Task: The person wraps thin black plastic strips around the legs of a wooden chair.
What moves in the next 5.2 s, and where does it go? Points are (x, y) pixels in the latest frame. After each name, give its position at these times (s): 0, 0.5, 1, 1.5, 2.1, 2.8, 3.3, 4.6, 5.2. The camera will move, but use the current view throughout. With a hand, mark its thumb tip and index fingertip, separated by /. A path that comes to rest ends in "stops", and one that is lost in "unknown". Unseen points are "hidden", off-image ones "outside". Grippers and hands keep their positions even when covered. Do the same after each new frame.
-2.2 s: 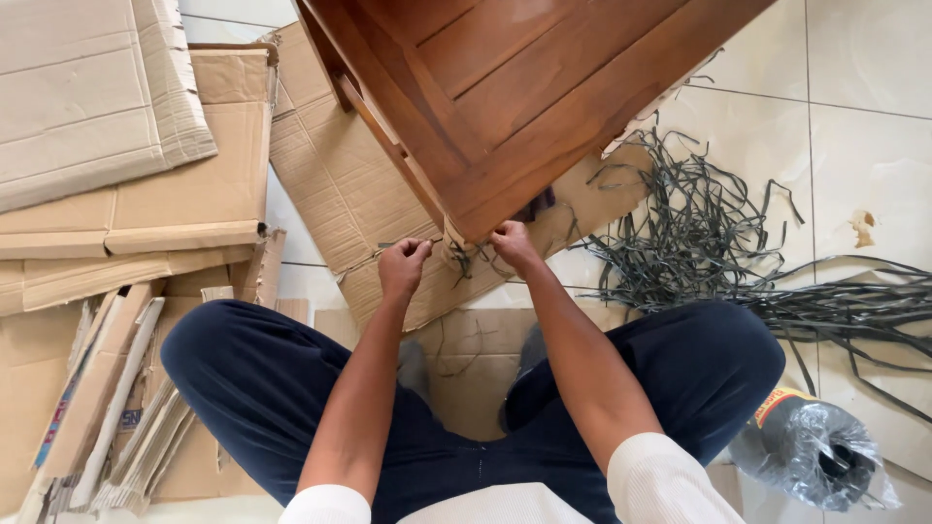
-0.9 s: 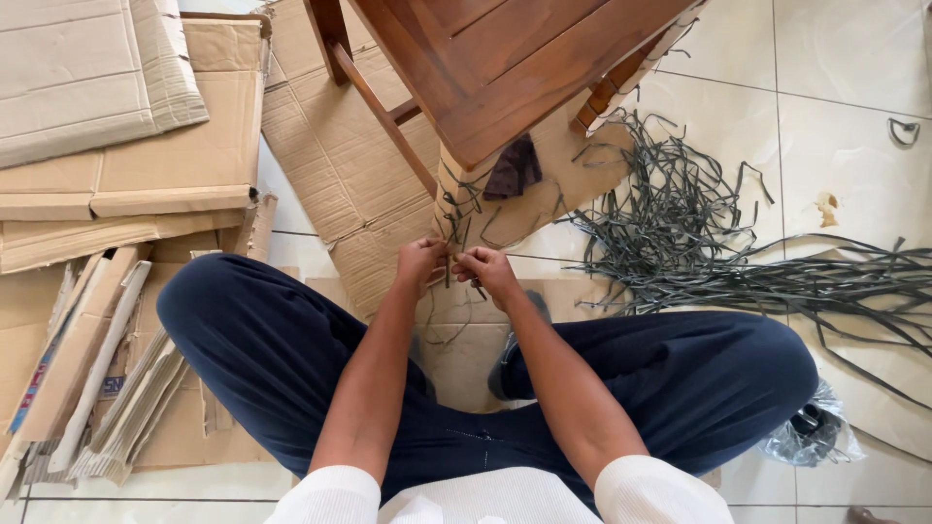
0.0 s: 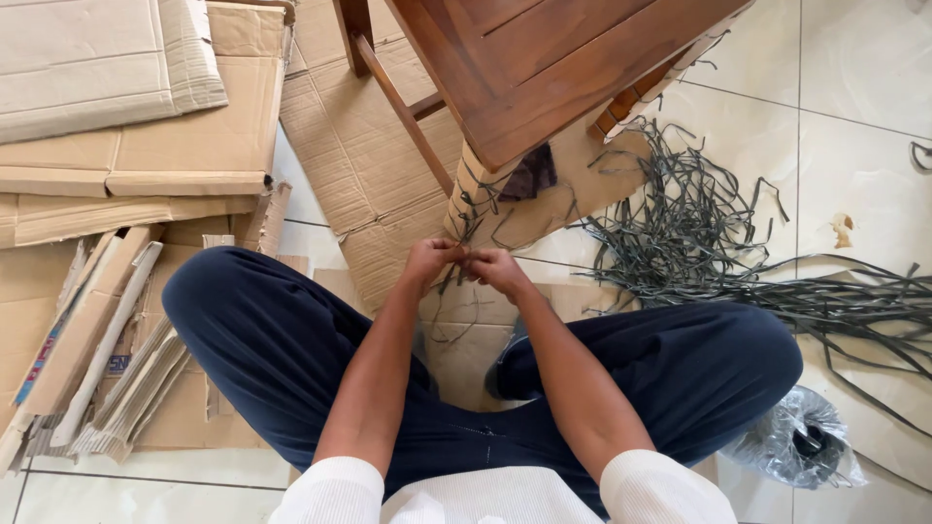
thin black plastic strip: (457, 259) (463, 258) (462, 254) (459, 244) (460, 238) (458, 245) (458, 246) (461, 237) (464, 241)
left hand: (465, 250)/(464, 250) (464, 257)/(465, 257) (458, 263)/(462, 259) (445, 243)/(451, 236) (452, 240)/(454, 241) (455, 249)/(454, 242) (449, 250)/(444, 248) (442, 239)/(439, 236) (458, 249)/(458, 245)
right hand: (468, 263)/(461, 265) (464, 245)/(468, 242) (467, 250)/(468, 245) (465, 250)/(468, 247) (464, 244)/(469, 244) (462, 248)/(464, 245) (469, 250)/(473, 244) (482, 243)/(482, 241) (469, 246)/(467, 237)

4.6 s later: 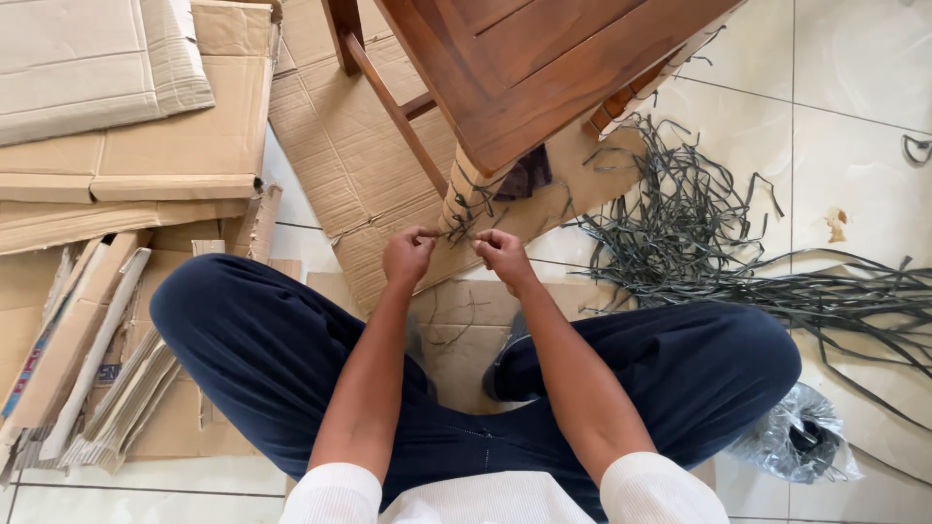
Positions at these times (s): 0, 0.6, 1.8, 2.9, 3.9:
left hand: (434, 238)/(431, 236) (450, 249)/(450, 245) (452, 229)/(448, 234) stops
right hand: (475, 242)/(475, 240) (461, 246)/(459, 236) stops

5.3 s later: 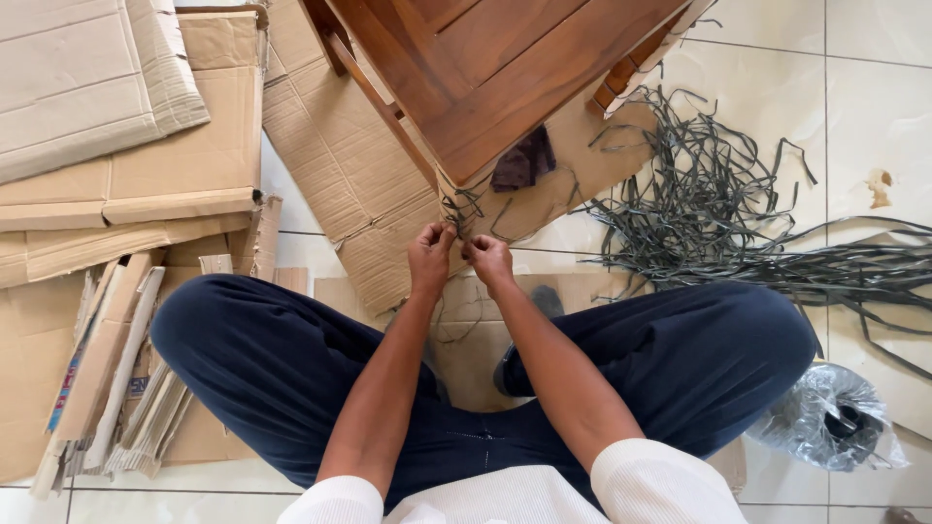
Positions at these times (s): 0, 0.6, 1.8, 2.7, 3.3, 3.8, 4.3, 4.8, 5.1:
thin black plastic strip: hidden hidden hidden (563, 213) (500, 261) (474, 219) (459, 224) (469, 232) (461, 244)
left hand: (451, 227)/(454, 229) (428, 230)/(439, 235) (491, 286)/(487, 286) (491, 276)/(488, 276) (486, 268)/(483, 267) (420, 228)/(421, 229) (431, 233)/(412, 214) (427, 250)/(415, 252) (437, 258)/(431, 259)
right hand: (464, 243)/(463, 250) (476, 256)/(477, 251) (567, 241)/(580, 221) (572, 215)/(567, 209) (507, 261)/(509, 267) (491, 211)/(489, 207) (464, 217)/(461, 212) (482, 236)/(481, 239) (473, 251)/(473, 253)

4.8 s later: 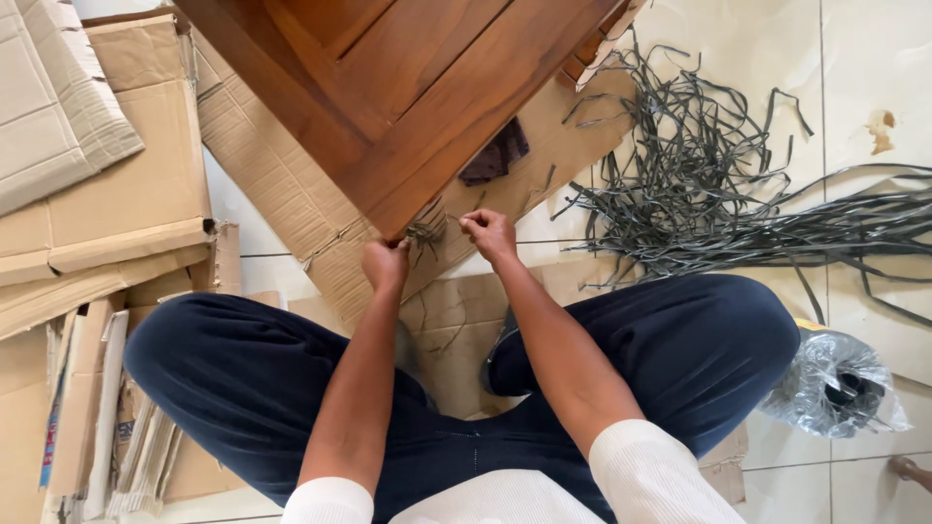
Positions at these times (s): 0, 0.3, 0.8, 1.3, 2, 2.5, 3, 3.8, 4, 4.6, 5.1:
thin black plastic strip: (449, 217) (441, 230) (442, 244) (436, 256) (432, 256) (429, 249) stops
left hand: (407, 240)/(396, 242) (419, 247)/(413, 248) (428, 252)/(426, 251) (433, 248)/(434, 253) (431, 253)/(430, 252) (431, 254)/(432, 249) (432, 256)/(429, 253) (428, 255)/(427, 248) (426, 258)/(425, 256) (423, 255)/(418, 258) (413, 244)/(424, 243)
right hand: (461, 219)/(461, 222) (454, 236)/(454, 238) (445, 252)/(450, 249) (437, 265)/(439, 264) (436, 258)/(439, 258) (427, 247)/(431, 244) (431, 244)/(435, 247) (432, 250)/(432, 244) stops

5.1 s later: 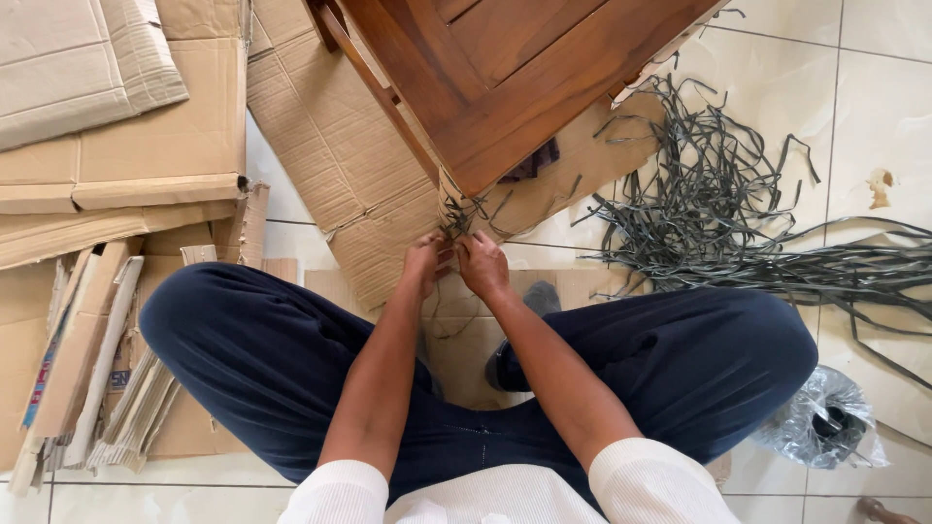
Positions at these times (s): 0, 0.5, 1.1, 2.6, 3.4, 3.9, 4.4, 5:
left hand: (437, 236)/(447, 237) (449, 242)/(448, 241) (441, 243)/(443, 238) (427, 231)/(422, 230) (439, 244)/(445, 239) stops
right hand: (457, 244)/(458, 242) (455, 242)/(461, 240) (455, 251)/(455, 243) (471, 243)/(478, 244) (460, 249)/(454, 242) stops

